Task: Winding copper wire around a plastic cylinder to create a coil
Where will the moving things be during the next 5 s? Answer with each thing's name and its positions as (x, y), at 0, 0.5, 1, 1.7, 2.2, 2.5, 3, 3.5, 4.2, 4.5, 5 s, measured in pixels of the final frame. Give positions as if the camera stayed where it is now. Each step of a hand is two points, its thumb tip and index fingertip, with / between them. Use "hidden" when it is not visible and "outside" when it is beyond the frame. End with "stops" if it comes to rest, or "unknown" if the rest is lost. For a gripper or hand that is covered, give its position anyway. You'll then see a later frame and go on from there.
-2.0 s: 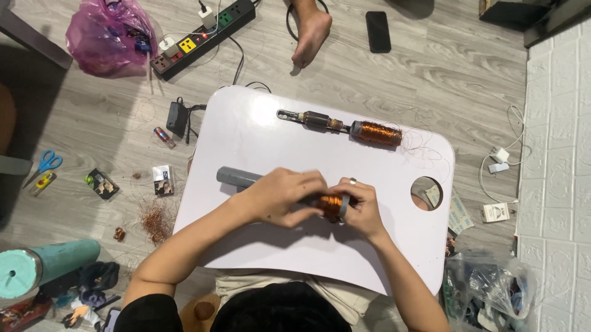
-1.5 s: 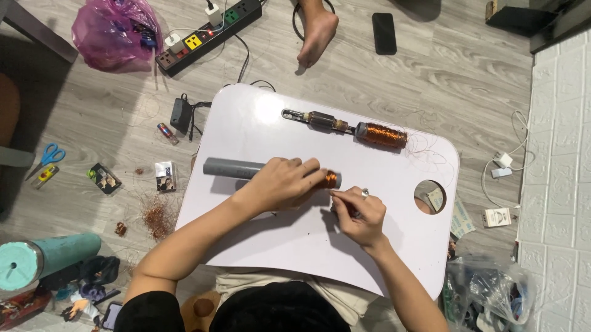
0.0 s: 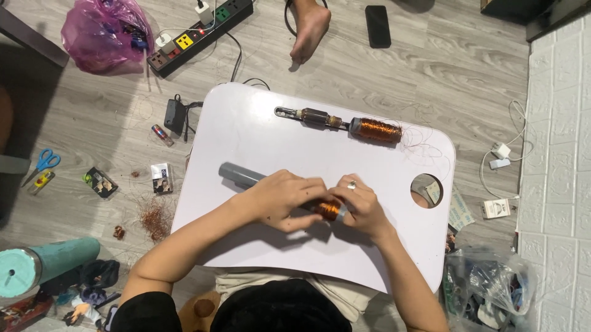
gray plastic pipe with copper winding: (284, 192) (267, 172) (279, 189) (268, 175) (269, 186) (265, 174) (280, 188) (265, 172) (272, 184) (275, 180) (267, 179)
small looped bundle of copper wire: (334, 198) (325, 208) (332, 185) (337, 192) hidden hidden hidden hidden (341, 194) (342, 191) (342, 185)
left hand: (320, 218)/(324, 200) (314, 178)/(315, 167) (318, 217)/(326, 200) (317, 179)/(316, 163) (308, 215)/(314, 200) (311, 186)/(313, 174) (324, 201)/(323, 186) (309, 191)/(314, 179) (311, 211)/(316, 195) (321, 189)/(321, 173) (305, 213)/(313, 194)
right hand: (333, 214)/(327, 194) (325, 194)/(322, 197) (338, 192)/(333, 193) (323, 195)/(319, 195) (328, 190)/(328, 195) (330, 193)/(327, 197) (327, 197)/(323, 199) (331, 191)/(328, 192) (343, 183)/(337, 185) (328, 199)/(322, 201) (328, 199)/(328, 201)

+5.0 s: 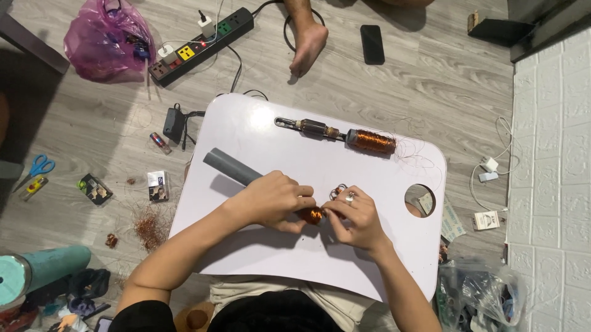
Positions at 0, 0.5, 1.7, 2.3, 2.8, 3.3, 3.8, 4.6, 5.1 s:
gray plastic pipe with copper winding: (266, 187) (274, 182) (288, 202) (274, 183) (285, 201) (272, 199) (263, 190) (266, 192) (265, 204)
small looped bundle of copper wire: (338, 194) (345, 191) hidden hidden hidden (325, 217) (334, 215) (323, 209) (318, 202)
left hand: (302, 221)/(310, 203) (320, 187)/(321, 170) (323, 225)/(332, 207) (319, 196)/(315, 184) (320, 230)/(324, 208) (301, 236)/(312, 221) (295, 219)/(309, 204) (303, 205)/(310, 185) (296, 237)/(307, 216)
right hand: (325, 208)/(324, 209) (327, 201)/(323, 200) (334, 200)/(329, 201) (331, 205)/(330, 208) (322, 213)/(322, 215) (321, 217)/(332, 223) (335, 203)/(336, 218) (318, 217)/(310, 213) (328, 201)/(322, 206)

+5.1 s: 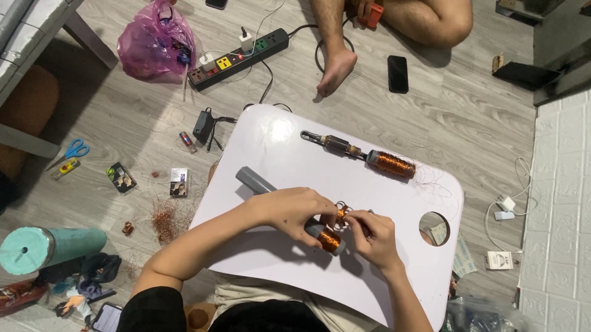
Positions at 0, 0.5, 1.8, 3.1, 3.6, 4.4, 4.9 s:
gray plastic pipe with copper winding: (291, 210) (296, 198) (298, 203) stops
small looped bundle of copper wire: (341, 215) (336, 229) (334, 226) hidden hidden hidden hidden
left hand: (317, 245)/(329, 227) (334, 220)/(339, 198) (335, 221)/(340, 201) (337, 226)/(339, 204) stops
right hand: (350, 215)/(344, 219) (340, 222)/(333, 228) (338, 221)/(334, 226) (341, 221)/(338, 226) (342, 223)/(339, 230) (340, 224)/(339, 230) (336, 226)/(338, 232)

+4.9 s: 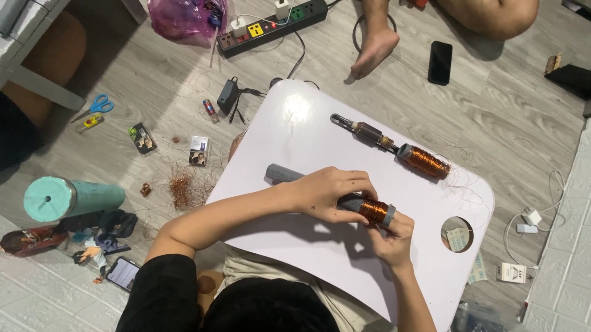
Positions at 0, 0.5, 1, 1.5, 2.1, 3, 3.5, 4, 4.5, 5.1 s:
gray plastic pipe with copper winding: (331, 194) (329, 194) (328, 196) (329, 196) (328, 195) (328, 195) (325, 179) (319, 179) (319, 179) (325, 185)
left hand: (365, 222)/(370, 200) (365, 222)/(370, 199) (364, 221)/(368, 199) (365, 223)/(369, 201) (364, 223)/(369, 200) (364, 221)/(367, 200) (365, 197)/(368, 178) (359, 196)/(361, 178) (363, 197)/(363, 177) (366, 202)/(369, 182)
right hand: (362, 219)/(363, 225) (365, 218)/(362, 224) (363, 216)/(366, 229) (363, 218)/(366, 230) (363, 216)/(363, 229) (361, 217)/(364, 225) (518, 151)/(558, 111) (536, 117)/(535, 129) (414, 195)/(440, 142) (365, 210)/(365, 208)

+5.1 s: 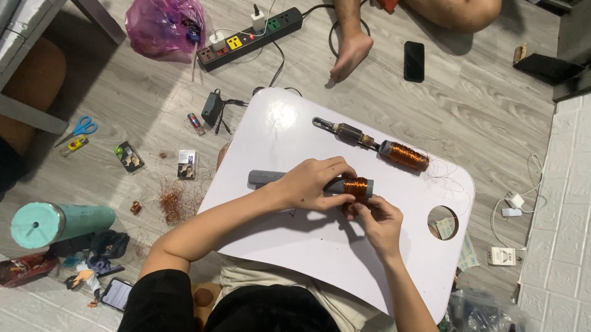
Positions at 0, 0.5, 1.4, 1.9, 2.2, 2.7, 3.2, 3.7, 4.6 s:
gray plastic pipe with copper winding: (311, 184) (312, 189) (312, 194) (311, 196) (305, 192) (306, 178) (312, 186) (303, 173) (299, 170)
small looped bundle of copper wire: (351, 209) (352, 210) (358, 201) (361, 196) (361, 196) (373, 208) (365, 206) (357, 203) (357, 203)
left hand: (352, 196)/(353, 177) (352, 205)/(354, 184) (349, 214)/(350, 194) (345, 223)/(352, 201) (334, 222)/(348, 202) (342, 196)/(353, 183) (355, 206)/(363, 185) (349, 196)/(353, 171) (344, 189)/(348, 167)
right hand: (352, 205)/(352, 203) (353, 204)/(352, 200) (352, 209)/(353, 207) (353, 206)/(357, 203) (362, 201)/(363, 202) (358, 209)/(356, 207) (351, 210)/(350, 207) (418, 68)/(431, 22) (392, 117)/(407, 82)

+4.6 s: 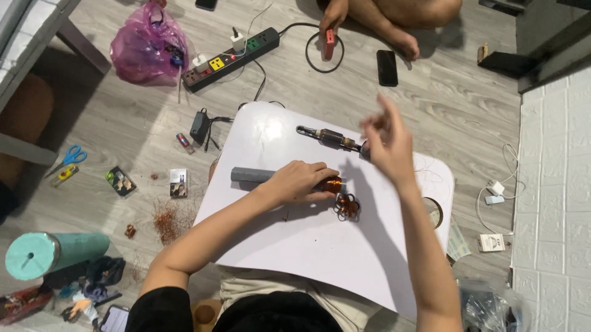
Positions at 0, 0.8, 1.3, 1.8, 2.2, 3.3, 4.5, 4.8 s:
gray plastic pipe with copper winding: (289, 180) (292, 187) (291, 197) (298, 191) (296, 198) (292, 185) (304, 196) (300, 191)
small looped bundle of copper wire: (347, 206) (344, 214) (354, 214) (339, 231) (341, 226) (347, 212) (352, 225) (341, 223)
left hand: (332, 195)/(334, 174) (334, 200)/(332, 179) (324, 230)/(332, 208) (340, 212)/(336, 188) (327, 234)/(335, 211) (326, 183)/(336, 175) (347, 215)/(351, 191) (342, 208)/(344, 185)
right hand: (370, 125)/(379, 93) (330, 206)/(330, 205) (349, 207)/(350, 207) (335, 215)/(334, 214) (337, 223)/(335, 217) (346, 211)/(341, 204) (338, 220)/(331, 221) (327, 224)/(331, 220)

